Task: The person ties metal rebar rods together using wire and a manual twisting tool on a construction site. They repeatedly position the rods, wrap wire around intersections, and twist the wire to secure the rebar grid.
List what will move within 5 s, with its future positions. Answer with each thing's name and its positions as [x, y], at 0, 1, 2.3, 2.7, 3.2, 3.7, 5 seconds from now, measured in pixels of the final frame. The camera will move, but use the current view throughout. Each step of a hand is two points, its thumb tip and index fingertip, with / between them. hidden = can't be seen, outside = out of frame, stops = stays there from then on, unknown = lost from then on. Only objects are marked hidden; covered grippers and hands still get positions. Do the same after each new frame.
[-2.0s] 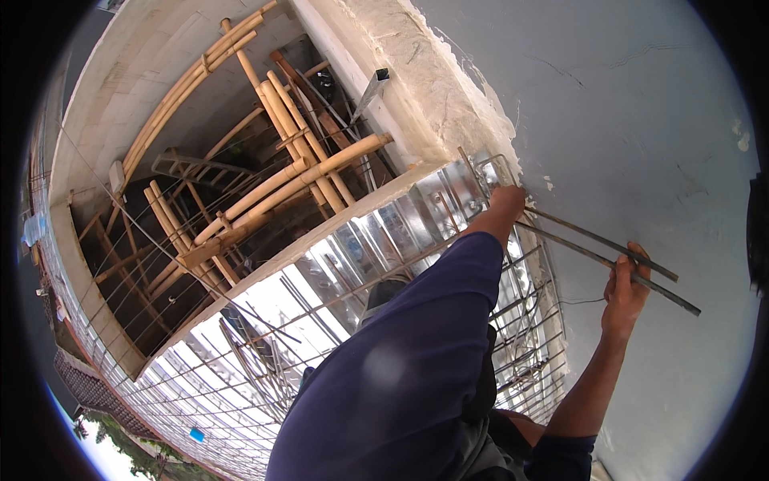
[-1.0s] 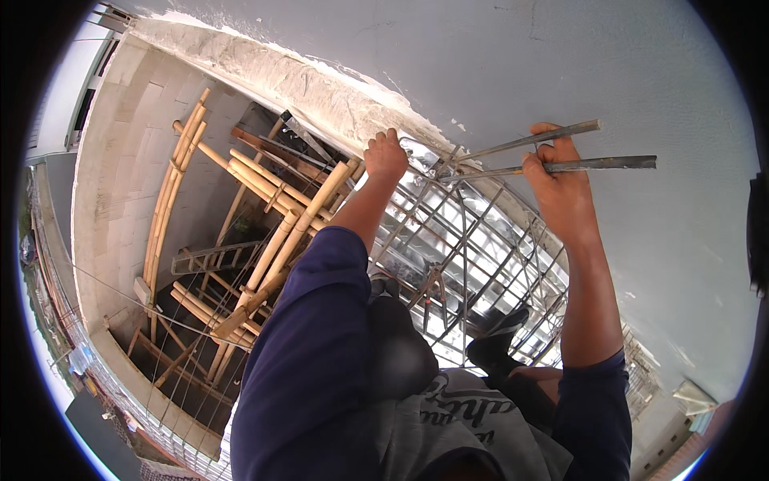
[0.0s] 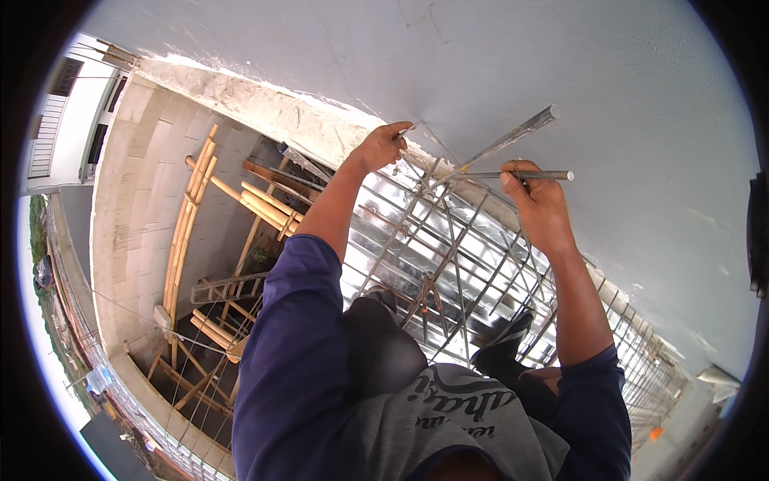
hooked steel rebar rod: [493, 148] [493, 148] [493, 148] [493, 148] [493, 148] [493, 148] [468, 141]
hooked steel rebar rod: [511, 176] [534, 206] stops
pincers with orange and black handles: [429, 301] [429, 301] [429, 301] [429, 301] [429, 301] [446, 301] [451, 237]
bent steel stirrup ring: [427, 152] [695, 215] [471, 280] [469, 275] hidden hidden hidden
short piece of tie wire: [524, 182] [663, 196] hidden hidden hidden hidden hidden
left hand: [402, 142]/[411, 127] [634, 54]/outside [465, 258]/[474, 251] [441, 235]/[436, 234] [357, 252]/[357, 250] [317, 255]/[321, 262] [473, 160]/[465, 162]
right hand: [509, 179]/[509, 192] [634, 190]/[624, 182] unknown

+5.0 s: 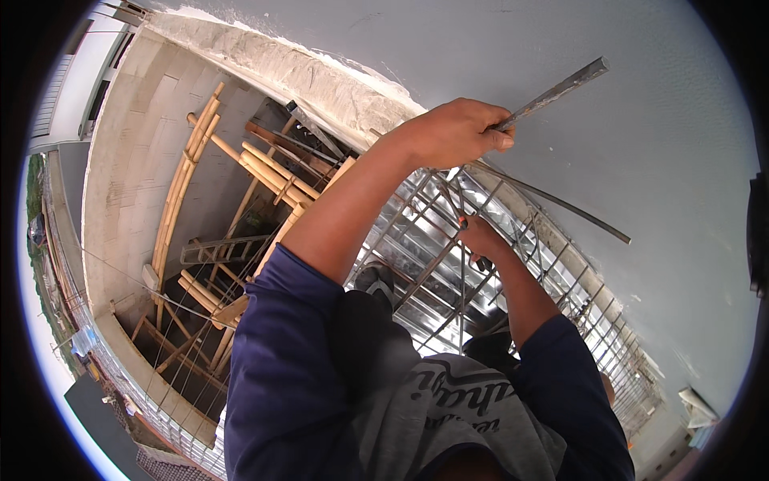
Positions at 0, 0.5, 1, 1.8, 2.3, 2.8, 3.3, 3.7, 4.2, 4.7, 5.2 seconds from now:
hooked steel rebar rod: [511, 119] [511, 126] [515, 126] [511, 113] [515, 114] [534, 137] [504, 108] [501, 102] [532, 156] [412, 110] [334, 232]
pincers with orange and black handles: [461, 219] [468, 197] [471, 198] [515, 224] [467, 199] [473, 194] [489, 207] [481, 213] [475, 198] [472, 219] [462, 196]
left hand: [510, 140]/[498, 141] [511, 142]/[500, 142] [511, 143]/[503, 142] [508, 137]/[494, 138] [514, 132]/[500, 135] [527, 153]/[516, 154] [505, 132]/[494, 132] [504, 118]/[493, 120] [526, 166]/[519, 160] [437, 116]/[447, 117] [353, 220]/[367, 220]
right hand: [463, 237]/[459, 218] [482, 214]/[468, 199] [480, 208]/[479, 204] [516, 235]/[524, 231] [479, 213]/[473, 210] [467, 205]/[479, 205] [493, 213]/[503, 209] [490, 226]/[487, 223] [483, 209]/[480, 201] [470, 236]/[470, 233] [465, 211]/[471, 208]

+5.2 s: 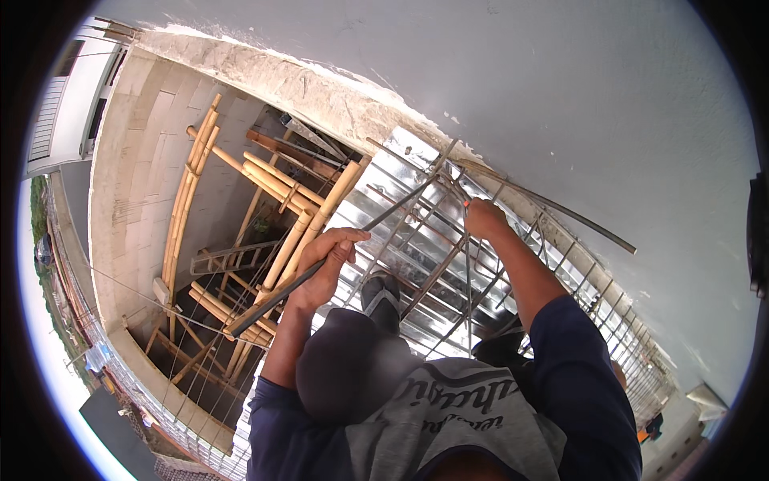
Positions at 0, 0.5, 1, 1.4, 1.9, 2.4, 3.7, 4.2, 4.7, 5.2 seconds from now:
hooked steel rebar rod: [330, 256] [327, 255] [330, 258] [319, 230] [322, 170] [339, 239] [338, 243] [334, 254] [321, 206] [317, 170]
pincers with orange and black handles: [464, 201] [474, 186] [469, 198] [474, 193] [471, 202] [462, 212] [475, 199] [469, 205] [469, 212] [466, 236]
left hand: [350, 241]/[364, 238] [341, 245]/[354, 240] [344, 244]/[358, 239] [351, 206]/[367, 203] [361, 157]/[381, 150] [362, 218]/[383, 209] [361, 224]/[383, 217] [358, 231]/[377, 230] [329, 179]/[345, 168] [300, 157]/[307, 138]
right hand: [468, 215]/[474, 212] [478, 203]/[483, 189] [476, 210]/[480, 202] [487, 207]/[486, 201] [468, 221]/[486, 223] [459, 230]/[470, 238] [484, 219]/[490, 209] [474, 225]/[478, 222] [470, 231]/[474, 226] [468, 253]/[466, 251]

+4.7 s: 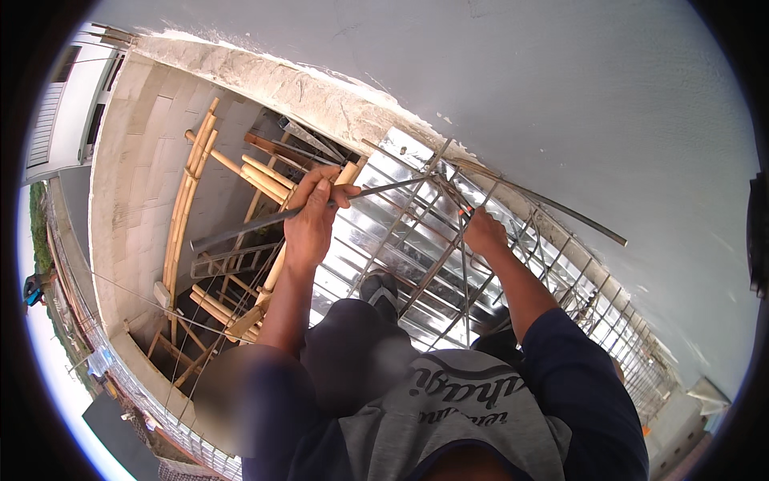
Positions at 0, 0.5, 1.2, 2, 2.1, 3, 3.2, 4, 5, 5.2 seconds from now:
hooked steel rebar rod: [318, 206] [314, 171] [317, 199] [371, 89] [379, 85] [359, 98] [344, 101] [349, 140] [301, 141] [323, 124]
pincers with orange and black handles: [464, 209] [463, 233] [466, 212] [433, 222] [431, 222] [458, 208] [459, 197] [453, 203] [472, 244] [469, 246]
left hand: [325, 180]/[341, 169] [297, 158]/[304, 140] [295, 186]/[302, 178] [392, 78]/[407, 77] [402, 73]/[417, 74] [387, 91]/[399, 88] [369, 89]/[380, 82] [385, 132]/[402, 123] [238, 106]/[271, 98] [271, 74]/[308, 78]
right hand: [465, 228]/[469, 224] [464, 250]/[462, 248] [468, 230]/[468, 231] [420, 233]/[426, 231] [417, 232]/[422, 231] [455, 222]/[470, 234] [470, 217]/[473, 213] [444, 215]/[448, 221] [471, 259]/[471, 260] [467, 261]/[470, 263]

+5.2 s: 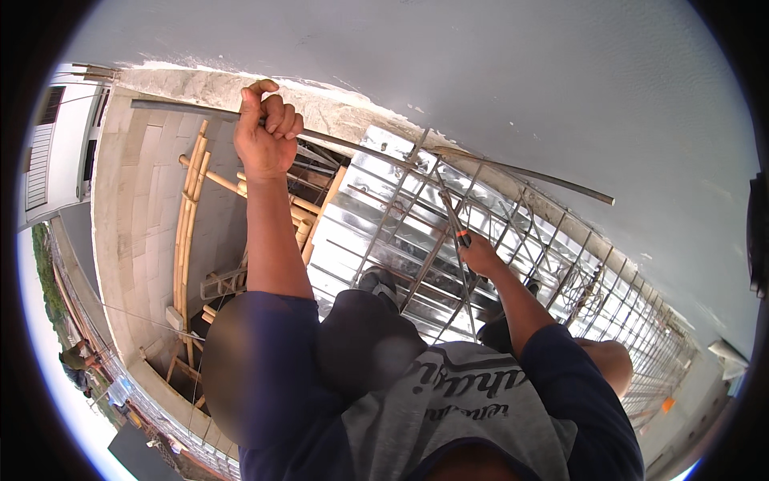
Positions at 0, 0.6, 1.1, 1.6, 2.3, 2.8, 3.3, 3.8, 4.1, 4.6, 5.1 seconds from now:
hooked steel rebar rod: [291, 130] [291, 160] [321, 136] [289, 132] [340, 140] [319, 127] [335, 120] [368, 127] [332, 123] [309, 115] [341, 157]
hooked steel rebar rod: [529, 172] [529, 172] [529, 172] [517, 156] [417, 79] [384, 83] [417, 77] [422, 88] [437, 88] [410, 94] [373, 133]
pincers with orange and black handles: [461, 233] [472, 244] [481, 246] [474, 250] stops
left hand: [237, 91]/[271, 88] [231, 146]/[247, 144] [262, 134]/[266, 136] [278, 121]/[292, 128] [365, 152]/[370, 153] [347, 136]/[355, 139] [373, 140]/[374, 142] [399, 159]/[399, 158] [369, 137]/[372, 140] [317, 108]/[326, 113] [315, 135]/[324, 140]
right hand: [462, 249]/[466, 251] [473, 260]/[482, 247] [478, 266]/[493, 255] [492, 153]/[489, 150] [403, 88]/[430, 97] [375, 92]/[402, 100] [406, 92]/[430, 104] [411, 103]/[432, 113] [421, 104]/[440, 116] [398, 102]/[424, 111] [369, 143]/[389, 146]

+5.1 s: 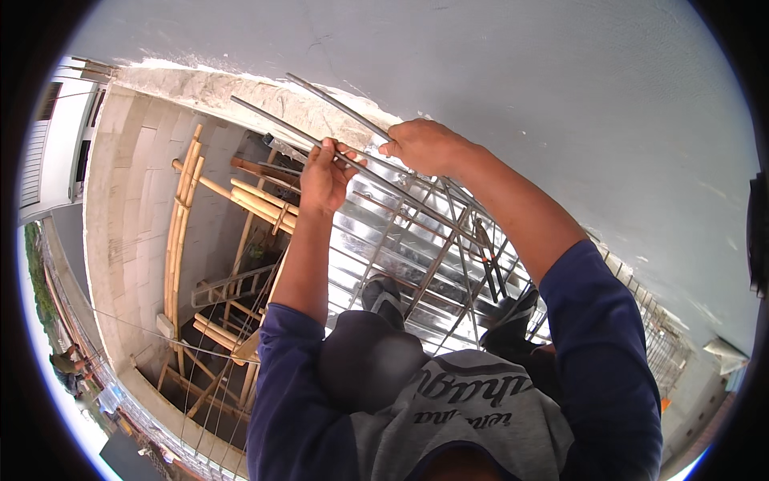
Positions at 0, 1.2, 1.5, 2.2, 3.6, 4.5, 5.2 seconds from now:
hooked steel rebar rod: [351, 162] [381, 209] [373, 185] [356, 140] [431, 185] [401, 223] [410, 247]
hooked steel rebar rod: [390, 138] [406, 223] [391, 196] [371, 136] [441, 185] [408, 221] [416, 249]
pincers with orange and black handles: [489, 259] [489, 259] [489, 259] [489, 259] [489, 259] [496, 255] [563, 280]
left hand: [325, 140]/[334, 145] [379, 196]/[385, 200] [372, 174]/[378, 171] [346, 115]/[351, 103] [417, 194]/[408, 199] [378, 254]/[369, 266] [381, 272]/[378, 276]
right hand: [383, 149]/[402, 153] [418, 250]/[423, 260] [419, 231]/[423, 239] [403, 169]/[406, 188] [451, 199]/[460, 204] [478, 282]/[492, 271] [547, 297]/[560, 295]

